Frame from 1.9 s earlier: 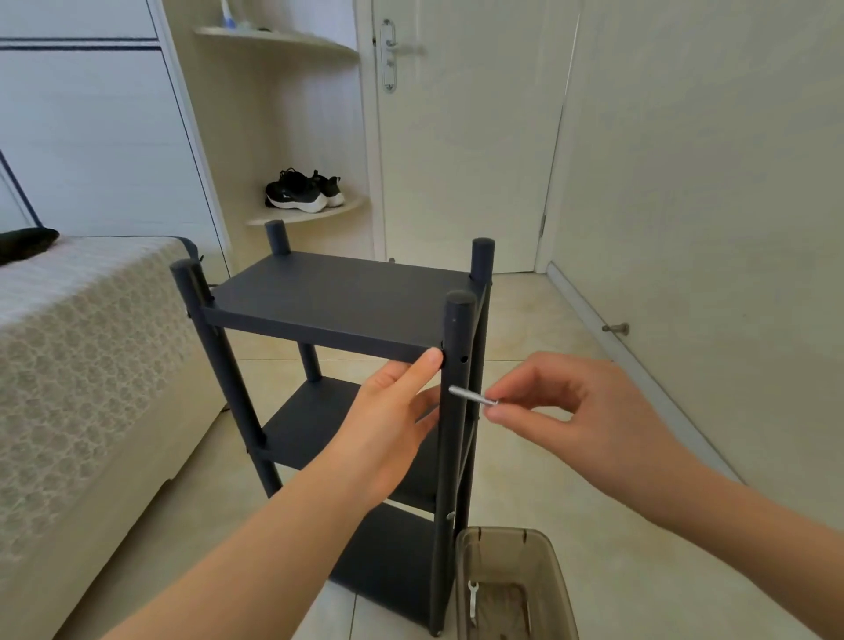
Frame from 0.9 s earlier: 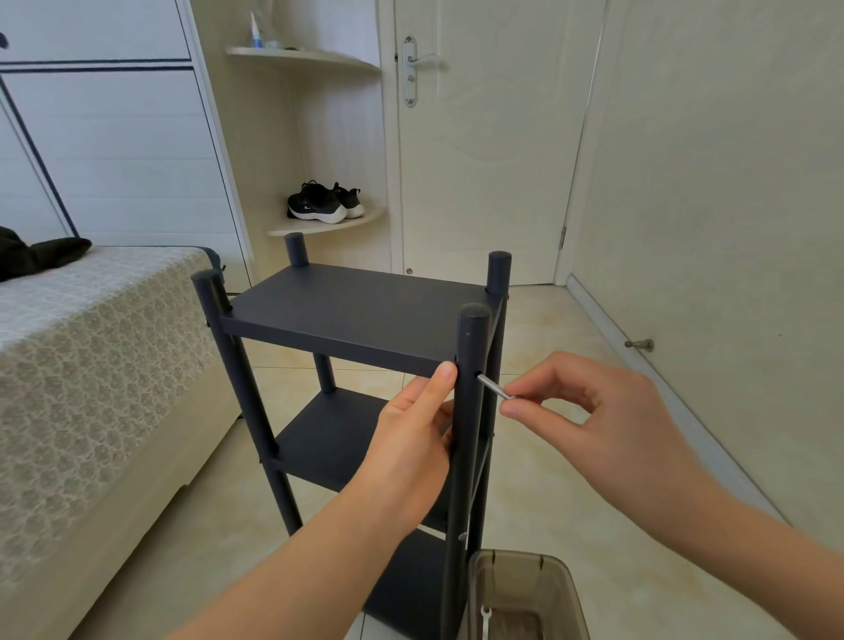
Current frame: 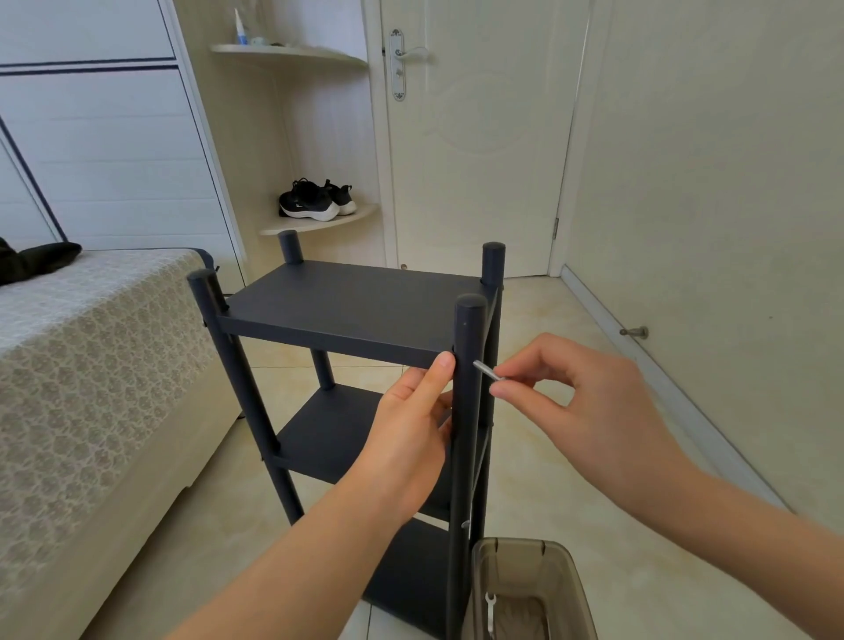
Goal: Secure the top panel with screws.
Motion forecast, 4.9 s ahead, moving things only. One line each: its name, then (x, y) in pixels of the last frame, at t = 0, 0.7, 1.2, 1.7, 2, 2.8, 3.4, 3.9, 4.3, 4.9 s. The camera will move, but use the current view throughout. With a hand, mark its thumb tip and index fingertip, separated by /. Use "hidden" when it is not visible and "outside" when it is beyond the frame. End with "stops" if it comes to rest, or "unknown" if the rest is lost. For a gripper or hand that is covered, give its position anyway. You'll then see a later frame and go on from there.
long silver screw: (488, 371) (481, 368) (477, 363) (476, 362) (475, 363) (476, 362) (475, 366) (474, 363) (472, 360) (474, 356)
left hand: (453, 357)/(468, 373) (454, 360)/(460, 382) (453, 357)/(460, 378) (453, 357)/(459, 379) (452, 357)/(456, 383) (453, 356)/(456, 380) (455, 355)/(463, 379) (455, 348)/(481, 353) (450, 346)/(481, 345) (454, 342)/(483, 340)
right hand: (490, 384)/(491, 381) (476, 372)/(474, 364) (473, 366)/(476, 361) (474, 365)/(477, 358) (471, 370)/(474, 365) (469, 361)/(489, 357) (478, 362)/(480, 374) (474, 357)/(478, 326) (473, 352)/(455, 310) (472, 348)/(463, 312)

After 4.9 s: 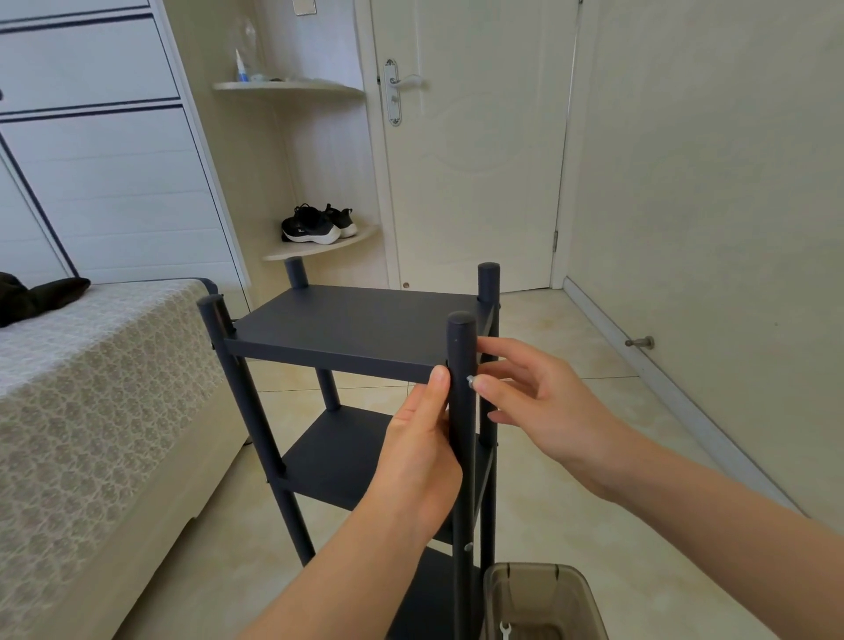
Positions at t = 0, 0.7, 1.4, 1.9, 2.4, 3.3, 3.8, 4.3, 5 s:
black three-tier shelf rack: (372, 449) (374, 455) (376, 455) (375, 455) (384, 467) (393, 450) (400, 442) (396, 443) (375, 454)
long silver screw: (471, 381) (465, 385) (469, 386) (471, 385) (472, 388) (481, 389) (480, 387) (478, 382) (484, 370)
left hand: (450, 368)/(480, 364) (442, 374)/(429, 392) (471, 380)/(451, 353) (474, 377)/(459, 333) (475, 384)/(458, 348) (482, 382)/(462, 370) (485, 378)/(465, 373) (481, 374)/(460, 370) (493, 359)/(466, 333)
right hand: (469, 374)/(457, 338) (462, 388)/(457, 350) (473, 344)/(462, 364) (469, 355)/(455, 368) (524, 494)/(522, 502) outside outside outside (518, 468)/(507, 478)

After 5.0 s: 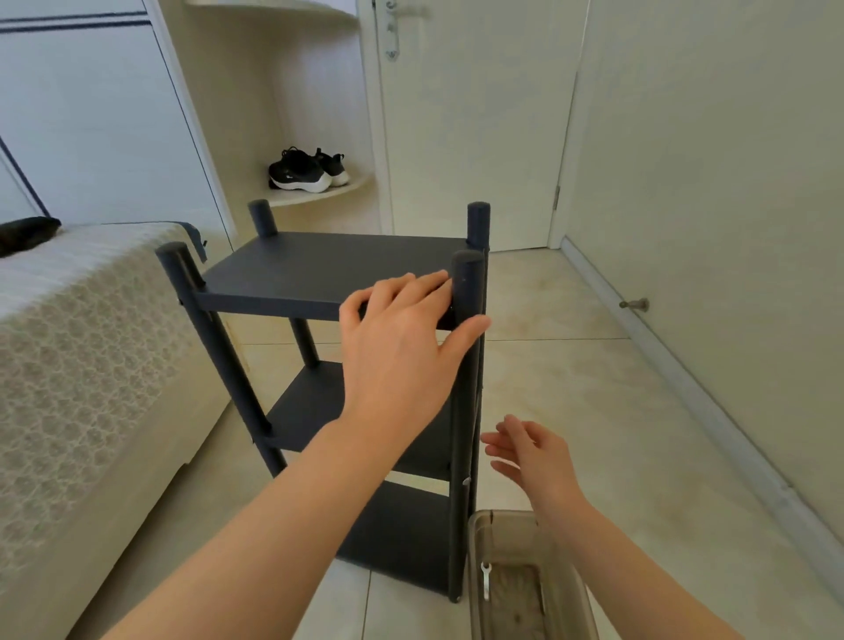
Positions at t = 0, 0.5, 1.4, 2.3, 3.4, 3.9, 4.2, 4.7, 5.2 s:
black three-tier shelf rack: (363, 402) (350, 398) (175, 452) (336, 461) (391, 480) (385, 477) (377, 480) stops
long silver screw: (480, 318) (343, 311) (26, 296) (177, 408) (233, 555) (232, 558) (230, 555) (234, 573) (234, 600)
small metal nut: (502, 426) hidden hidden hidden hidden (273, 499) (259, 508) hidden hidden
left hand: (491, 306)/(462, 279) (443, 284)/(438, 282) (30, 287)/outside (179, 409)/(165, 409) (234, 551)/(222, 555) (238, 549)/(220, 528) (235, 549)/(244, 471) (236, 565)/(244, 493) (238, 590)/(244, 516)
right hand: (509, 421)/(496, 430) (454, 368)/(423, 395) (205, 326)/(205, 340) (296, 372)/(301, 374) (310, 483)/(318, 489) (274, 497)/(268, 498) (258, 505)/(251, 511) (243, 544)/(236, 548) (244, 571)/(240, 581)

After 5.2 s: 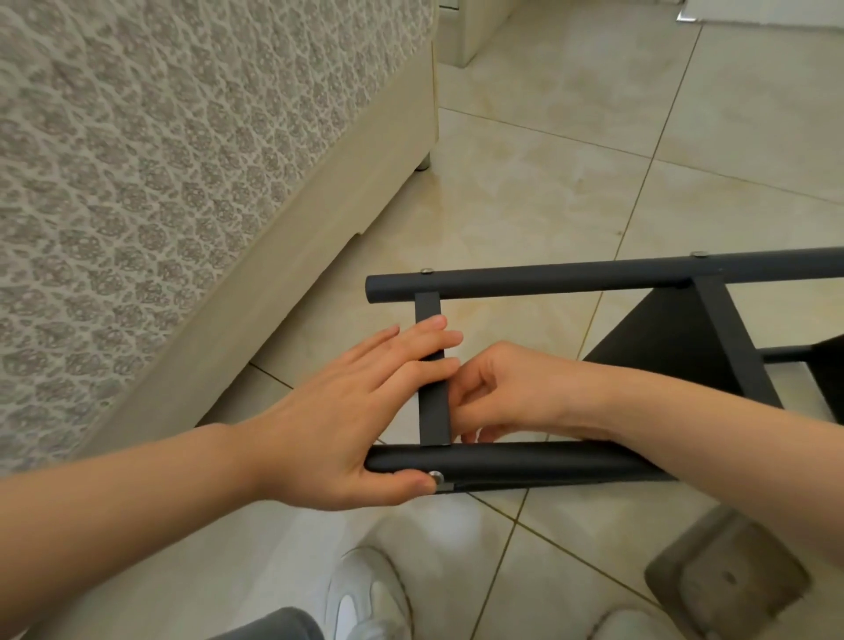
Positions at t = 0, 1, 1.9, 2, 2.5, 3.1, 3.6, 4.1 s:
right hand: (444, 429)/(435, 435) (436, 438)/(438, 453) (439, 437)/(438, 450) (434, 439)/(432, 456) (438, 437)/(429, 445) (433, 435)/(427, 451) (439, 439)/(427, 453) (439, 433)/(423, 440)

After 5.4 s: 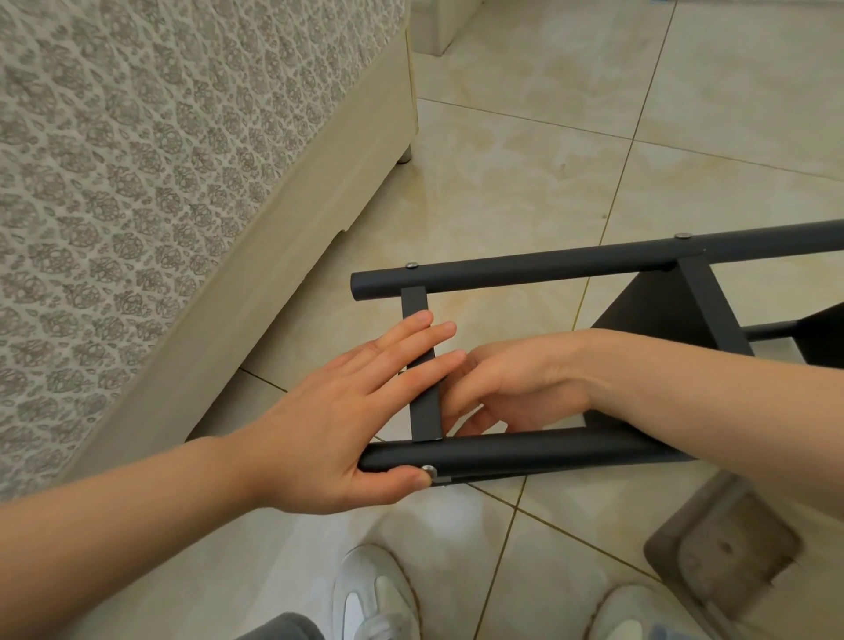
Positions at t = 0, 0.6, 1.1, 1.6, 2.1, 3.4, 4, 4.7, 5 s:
right hand: (434, 422)/(415, 430) (432, 436)/(426, 450) (434, 433)/(429, 441) (430, 429)/(439, 446) (431, 428)/(436, 441) (428, 419)/(413, 436) (432, 432)/(414, 440) (426, 433)/(405, 437) (427, 433)/(406, 437)

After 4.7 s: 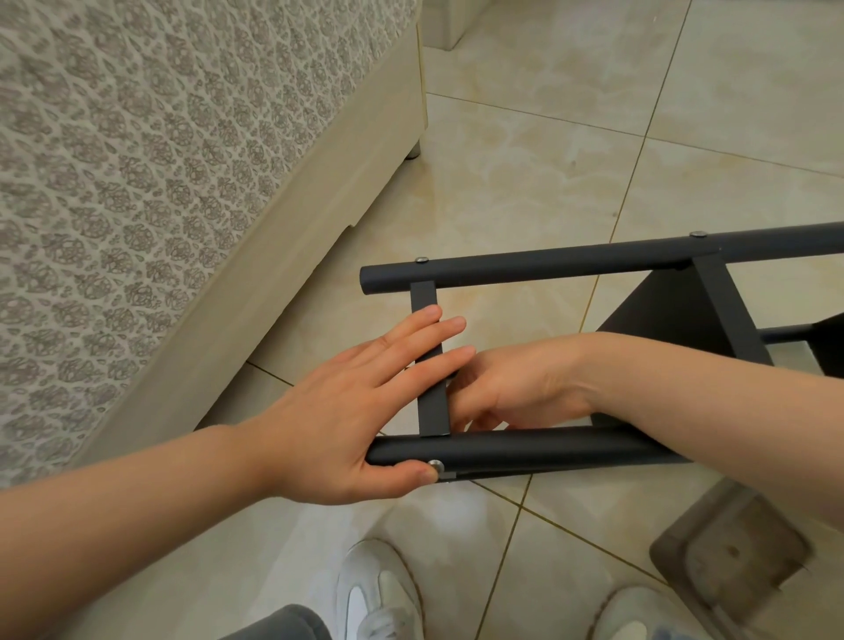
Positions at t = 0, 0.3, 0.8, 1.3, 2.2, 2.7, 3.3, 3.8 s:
black three-tier shelf rack: (665, 367) (665, 367) (665, 367) (697, 387) (716, 362) (757, 295) (661, 161) (762, 186)
long silver screw: (435, 467) (435, 464) (437, 453) (437, 427) (470, 367) (583, 110) hidden hidden
left hand: (441, 457)/(466, 341) (444, 458)/(467, 340) (442, 452)/(471, 328) (441, 436)/(399, 345) (468, 366)/(431, 309) (591, 79)/(525, 100) unknown
right hand: (432, 429)/(411, 432) (433, 429)/(412, 433) (456, 400)/(446, 429) (544, 432)/(532, 406) (737, 388)/(688, 322) outside outside unknown

